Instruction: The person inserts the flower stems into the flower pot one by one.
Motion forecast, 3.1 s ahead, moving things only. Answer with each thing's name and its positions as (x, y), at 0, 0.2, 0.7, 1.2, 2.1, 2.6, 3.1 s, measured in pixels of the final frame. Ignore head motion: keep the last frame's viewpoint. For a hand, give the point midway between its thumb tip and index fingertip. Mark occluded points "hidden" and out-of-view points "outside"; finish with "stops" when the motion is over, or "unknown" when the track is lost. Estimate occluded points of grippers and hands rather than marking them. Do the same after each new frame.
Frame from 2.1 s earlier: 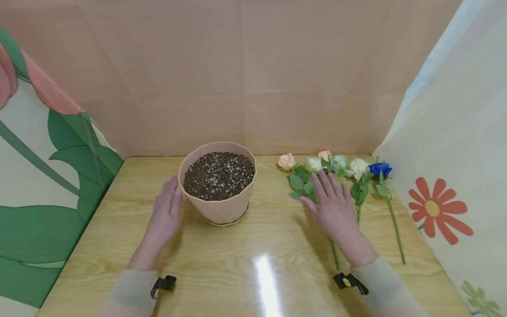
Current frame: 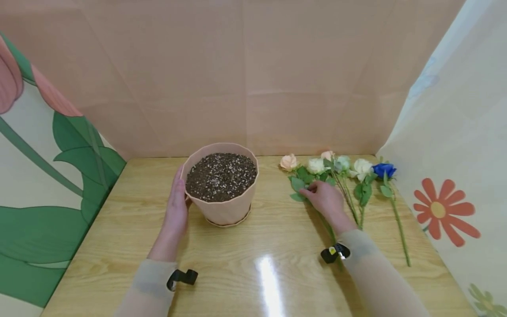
peach rose with leafy stem: (302, 182) (301, 182) (302, 183) (302, 181) (308, 163) (314, 130) (310, 89)
pink flower pot with soil: (221, 185) (221, 185) (221, 185) (222, 185) (233, 185) stops
right hand: (314, 191) (313, 192) (314, 192) (314, 188) (317, 169) (320, 139) (310, 102)

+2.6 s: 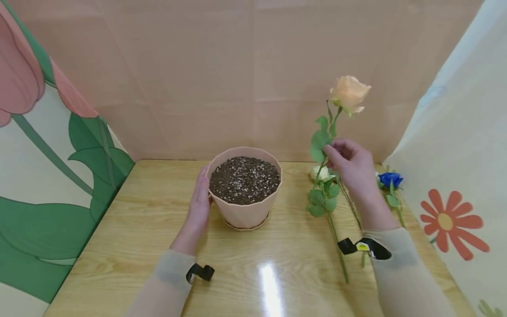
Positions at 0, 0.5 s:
peach rose with leafy stem: (329, 138) (327, 97)
right hand: (334, 147) (326, 110)

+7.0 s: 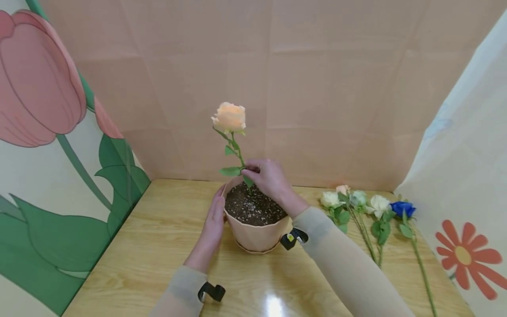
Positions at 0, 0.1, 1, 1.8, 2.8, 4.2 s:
right hand: (250, 172) (250, 172) (251, 162) (298, 157) (344, 194) (351, 236)

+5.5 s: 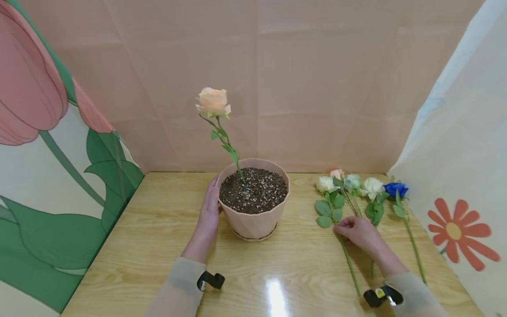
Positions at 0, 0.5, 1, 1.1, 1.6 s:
white rose with leafy stem: (337, 225) (338, 209) (340, 154) (337, 133) (305, 100)
right hand: (346, 229) (347, 210) (343, 162) (338, 147) (306, 113)

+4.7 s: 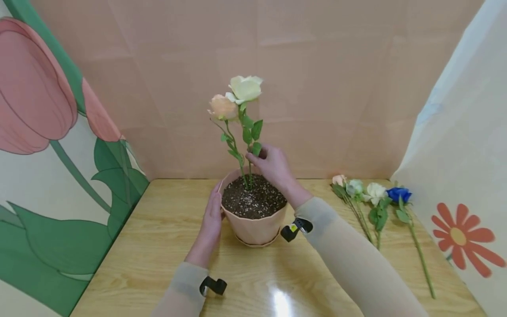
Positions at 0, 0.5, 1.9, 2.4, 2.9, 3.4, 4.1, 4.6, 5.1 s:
pale green rose: (362, 217) (362, 217) (362, 217) (362, 217) (362, 217) (362, 220) (362, 216) (359, 205) (340, 179)
right hand: (258, 155) (275, 150) (354, 184) (371, 207) (378, 217) (376, 221) (373, 213) (368, 203) (347, 182)

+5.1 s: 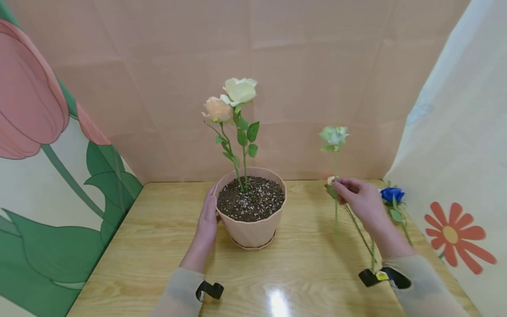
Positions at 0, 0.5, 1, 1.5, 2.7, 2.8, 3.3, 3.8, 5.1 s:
pale green rose: (336, 179) (319, 153) (302, 136) (284, 134) (258, 148) (258, 148) (257, 150) (263, 150) (259, 150)
right hand: (342, 183) (322, 162) (305, 146) (288, 142) (265, 161) (265, 161) (264, 165) (266, 164) (265, 168)

